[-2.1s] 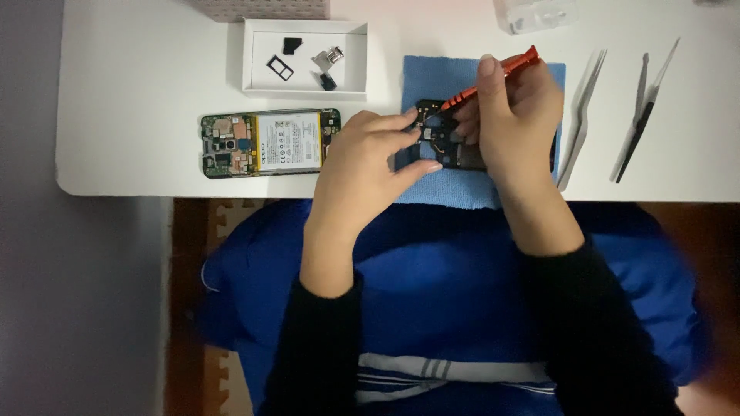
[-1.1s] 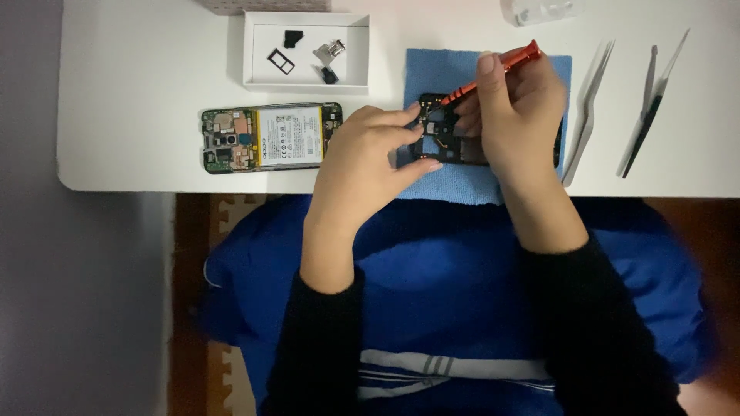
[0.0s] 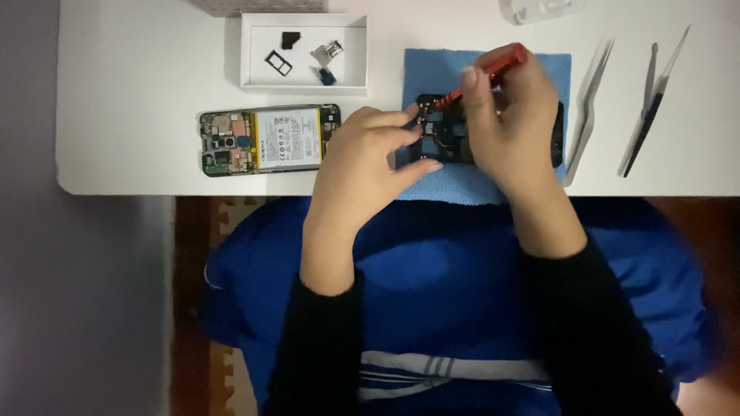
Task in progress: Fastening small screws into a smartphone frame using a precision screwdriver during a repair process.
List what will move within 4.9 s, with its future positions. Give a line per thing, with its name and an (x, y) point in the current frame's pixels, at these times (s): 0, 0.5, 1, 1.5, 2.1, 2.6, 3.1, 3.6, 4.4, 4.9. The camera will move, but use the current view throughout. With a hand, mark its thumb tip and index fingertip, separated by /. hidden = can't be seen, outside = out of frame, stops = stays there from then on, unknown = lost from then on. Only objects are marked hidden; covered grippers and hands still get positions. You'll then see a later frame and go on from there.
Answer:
orange precision screwdriver: (481, 79) (452, 88) (418, 99) (426, 87) hidden hidden hidden hidden hidden hidden
left hand: (437, 166)/(424, 131) (437, 166)/(425, 133) (435, 165)/(421, 142) (434, 166)/(420, 132) (433, 166)/(423, 142) (434, 167)/(421, 141) (431, 165)/(421, 148) (432, 168)/(431, 144) (439, 169)/(426, 145) (438, 171)/(422, 153)
right hand: (472, 68)/(473, 77) (428, 90)/(458, 75) (418, 85)/(444, 76) (431, 82)/(413, 56) (471, 96)/(469, 103) (425, 101)/(480, 81) (462, 92)/(457, 115) (457, 106)/(455, 123) (410, 74)/(457, 68) (468, 95)/(461, 116)

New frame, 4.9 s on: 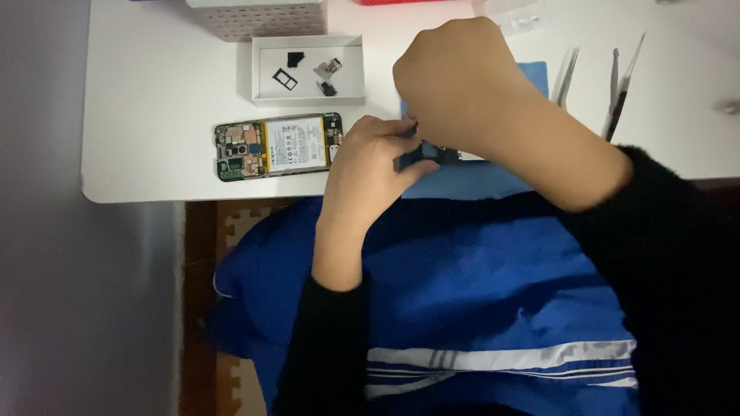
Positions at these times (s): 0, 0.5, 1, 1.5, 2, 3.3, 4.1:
orange precision screwdriver: hidden hidden (550, 78) (579, 58) (601, 58) (579, 67) (544, 87)
small black phone component: (327, 89) (327, 89) (327, 89) (327, 89) (327, 89) (374, 107) (397, 132)
left hand: (434, 165)/(419, 150) (434, 165)/(410, 160) (431, 165)/(415, 137) (447, 152)/(437, 97) (402, 137)/(392, 99) (379, 86)/(374, 73) (392, 128)/(394, 121)
right hand: (456, 96)/(452, 114) (444, 95)/(444, 94) (572, 73)/(551, 100) (589, 75)/(579, 75) (612, 75)/(602, 71) (595, 82)/(581, 81) (560, 94)/(540, 111)

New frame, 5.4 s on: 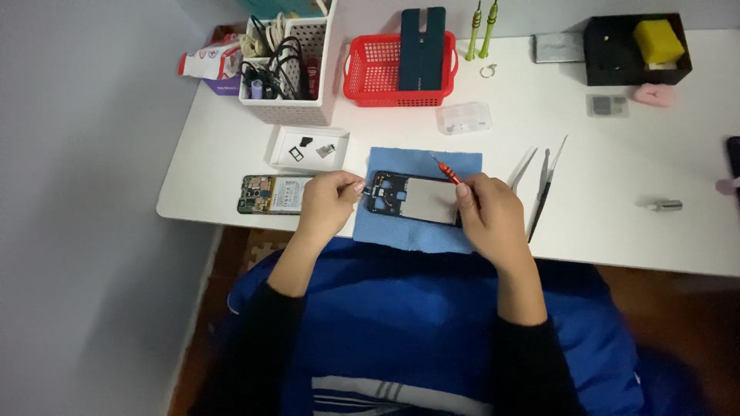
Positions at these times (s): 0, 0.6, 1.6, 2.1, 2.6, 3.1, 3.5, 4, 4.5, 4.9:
small silver metal bracket: (330, 149) (330, 149) (330, 149) (330, 149) (330, 149) (345, 157) (358, 164) (377, 173) stops
left hand: (359, 183)/(362, 183) (364, 182)/(362, 184) (373, 191)/(374, 180) (367, 197)/(371, 185) (364, 199)/(369, 188) (329, 146)/(334, 139) (331, 139)/(339, 133) (373, 167)/(379, 161) stops

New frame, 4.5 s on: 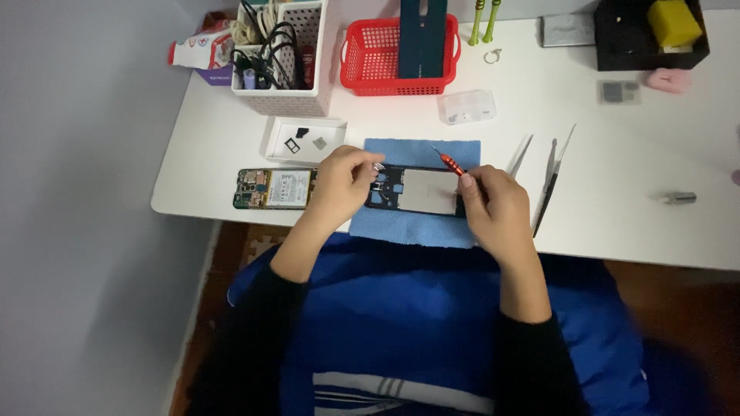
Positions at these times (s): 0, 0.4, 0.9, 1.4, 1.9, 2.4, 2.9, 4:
left hand: (367, 162)/(380, 155) (370, 163)/(378, 153) (371, 167)/(383, 147) (379, 172)/(385, 157) (377, 168)/(384, 154) (378, 174)/(391, 164) (368, 186)/(395, 172) (388, 173)/(397, 163)

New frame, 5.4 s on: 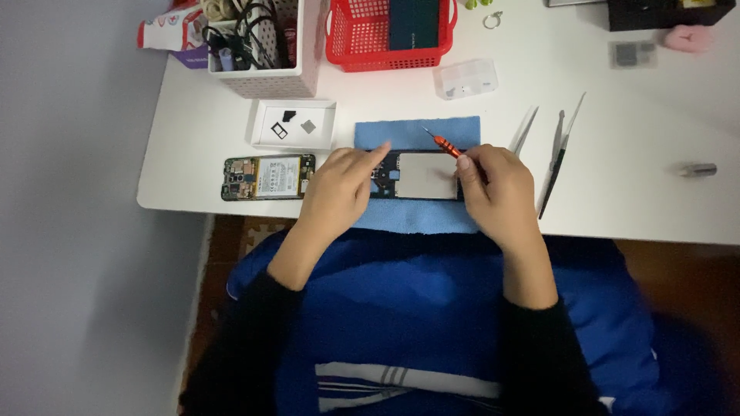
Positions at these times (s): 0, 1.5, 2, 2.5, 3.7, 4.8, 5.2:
orange precision screwdriver: (454, 151) (455, 152) (455, 150) (456, 150) (526, 123) (519, 91) (466, 138)
left hand: (366, 170)/(388, 144) (396, 193)/(376, 165) (393, 192)/(369, 157) (386, 205)/(370, 187) (413, 207)/(387, 138) (400, 208)/(371, 137) (389, 177)/(378, 149)
right hand: (465, 154)/(461, 164) (464, 154)/(462, 161) (463, 153)/(461, 161) (464, 153)/(462, 165) (532, 109)/(535, 117) (523, 73)/(525, 83) (470, 120)/(471, 131)

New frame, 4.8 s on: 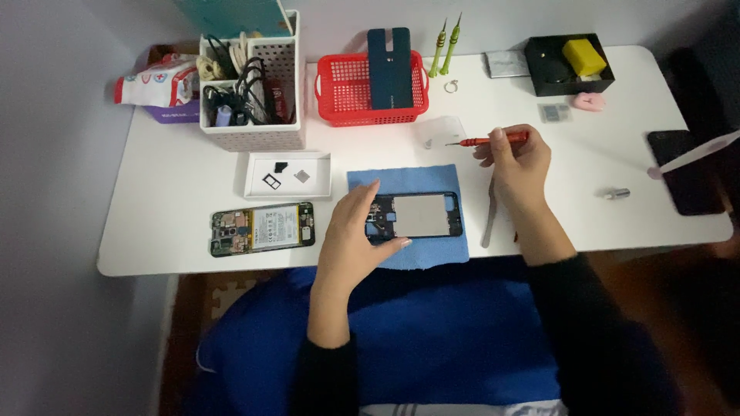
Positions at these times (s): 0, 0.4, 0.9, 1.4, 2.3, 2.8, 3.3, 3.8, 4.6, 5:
orange precision screwdriver: (490, 140) (460, 178) (441, 198) stops
left hand: (408, 244)/(375, 182) (396, 216)/(385, 192) (393, 212)/(389, 203) (391, 210)/(390, 204) (391, 212)/(391, 206) (392, 212)/(390, 204) (394, 212)/(392, 206) (396, 213)/(392, 206) (397, 218)/(390, 213) (394, 216)/(389, 213)
right hand: (494, 126)/(492, 133) (465, 164)/(462, 173) (447, 186)/(446, 192) (455, 189)/(449, 194) (451, 189)/(446, 197) (452, 194)/(448, 199) (454, 192)/(447, 198) (464, 192)/(458, 197) (459, 191)/(449, 199) (455, 192)/(448, 203)

